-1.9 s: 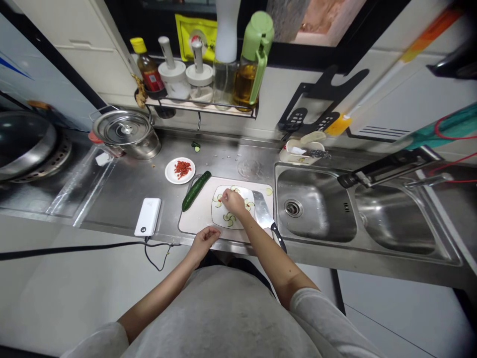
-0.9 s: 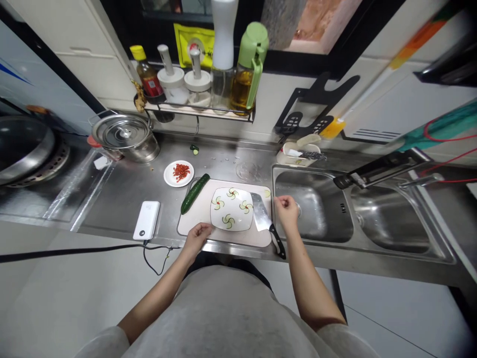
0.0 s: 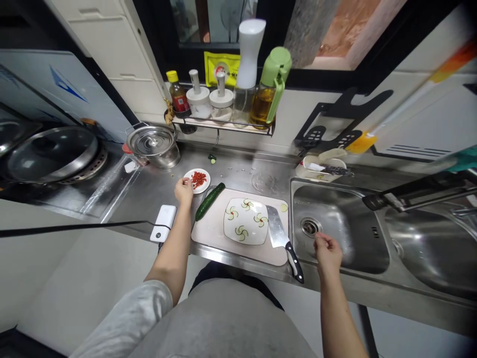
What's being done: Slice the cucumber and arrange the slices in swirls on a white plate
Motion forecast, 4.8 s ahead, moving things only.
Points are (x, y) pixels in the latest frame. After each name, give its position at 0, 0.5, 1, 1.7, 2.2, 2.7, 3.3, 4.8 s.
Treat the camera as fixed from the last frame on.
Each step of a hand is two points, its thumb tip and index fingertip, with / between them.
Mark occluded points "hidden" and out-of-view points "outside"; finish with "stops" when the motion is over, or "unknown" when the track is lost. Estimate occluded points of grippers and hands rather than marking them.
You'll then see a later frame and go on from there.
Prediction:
small red chili piece: hidden hidden hidden hidden (244, 248) (243, 242) (240, 232) (242, 230)
left hand: (189, 181)/(189, 180) (192, 178)/(193, 177) (191, 177)/(191, 178) (231, 186)/(231, 186) (245, 250)/(245, 250) (241, 243)/(242, 241) (238, 231)/(237, 231) (239, 230)/(238, 230)
right hand: (315, 234)/(318, 235) (316, 237)/(319, 238) (315, 238)/(316, 239) (280, 218)/(280, 218) (247, 251)/(246, 252) (246, 241)/(246, 245) (244, 232)/(244, 235) (246, 231)/(247, 232)

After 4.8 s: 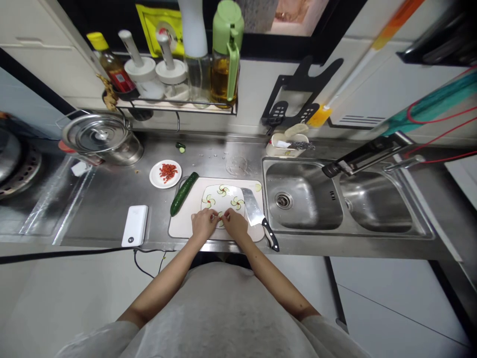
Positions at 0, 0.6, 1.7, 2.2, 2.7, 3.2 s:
left hand: (218, 216)/(217, 216) (218, 216)/(217, 216) (205, 218)/(202, 212) stops
right hand: (224, 216)/(226, 217) (225, 215)/(226, 217) (241, 221)/(242, 219) (240, 221)/(243, 218) (244, 219)/(247, 216) (250, 220)/(252, 217)

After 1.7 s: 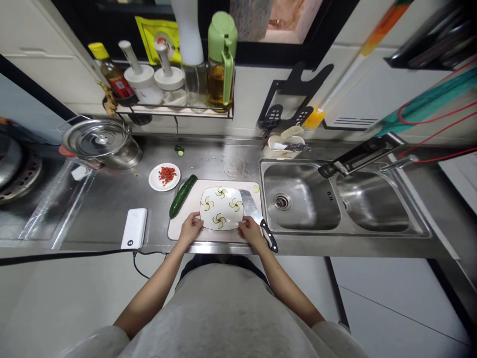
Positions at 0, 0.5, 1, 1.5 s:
right hand: (239, 223)/(241, 220) (239, 222)/(242, 219) (242, 220)/(245, 218) (247, 221)/(250, 218)

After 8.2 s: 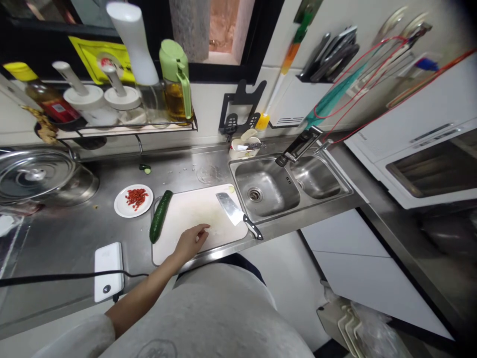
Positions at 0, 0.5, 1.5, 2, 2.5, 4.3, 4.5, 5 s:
plain white square plate: hidden (325, 231) (299, 218) (234, 179) (203, 172) stops
left hand: (206, 233)/(209, 227) (201, 229)/(202, 223) (278, 226)/(277, 231) (222, 255)/(212, 253) (191, 273)/(188, 278) (230, 244)/(231, 245) (224, 246)/(223, 245) (211, 230)/(210, 230)

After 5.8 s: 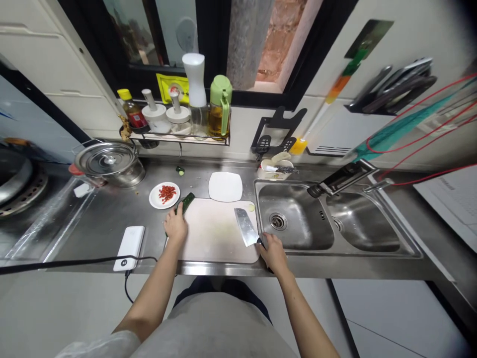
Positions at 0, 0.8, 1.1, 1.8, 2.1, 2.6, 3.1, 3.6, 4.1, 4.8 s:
long green cucumber: (180, 210) (200, 230) (202, 232) (206, 234) stops
black-handled kitchen knife: (252, 235) (253, 235) (250, 236) (240, 228) (236, 229) (234, 229) (234, 230) (234, 230) (232, 232) (233, 234)
left hand: (183, 217)/(181, 202) (208, 232)/(208, 217) (215, 228)/(220, 219) (217, 232)/(224, 222) (217, 232)/(224, 223) (217, 232)/(225, 222) (217, 232)/(225, 223) (216, 231)/(224, 222) (216, 231)/(224, 222) (220, 232)/(223, 220)
right hand: (261, 242)/(262, 234) (257, 241)/(255, 239) (251, 240)/(252, 238) (243, 234)/(243, 232) (239, 234)/(240, 232) (237, 236)/(237, 233) (238, 237)/(237, 235) stops

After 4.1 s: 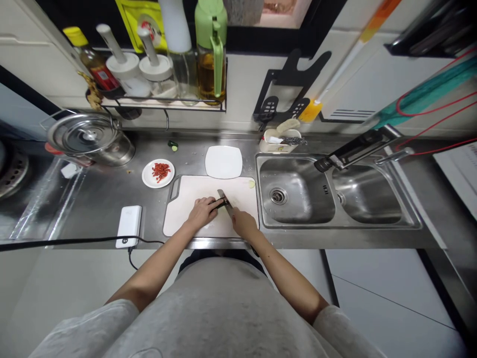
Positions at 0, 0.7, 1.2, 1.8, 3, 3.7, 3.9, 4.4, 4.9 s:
black-handled kitchen knife: (232, 210) (233, 211) (251, 210) (252, 216) (270, 218) (275, 220) (279, 221) (285, 221) (254, 213)
thin round cucumber slice: hidden hidden (232, 199) (230, 197) (229, 194) (233, 190) (248, 183) (255, 184) (254, 183)
left hand: (215, 209)/(223, 200) (219, 210)/(222, 198) (228, 199)/(229, 191) (228, 196)/(229, 195) (218, 194)/(219, 191) (231, 194)/(234, 193) (246, 188)/(249, 185) (255, 181)/(256, 183) (219, 209)/(218, 202)
right hand: (235, 217)/(233, 213) (237, 216)/(236, 214) (256, 213)/(251, 202) (261, 220)/(254, 208) (270, 219)/(267, 221) (275, 226)/(272, 227) (279, 227)/(276, 228) (286, 227)/(281, 228) (256, 219)/(256, 218)

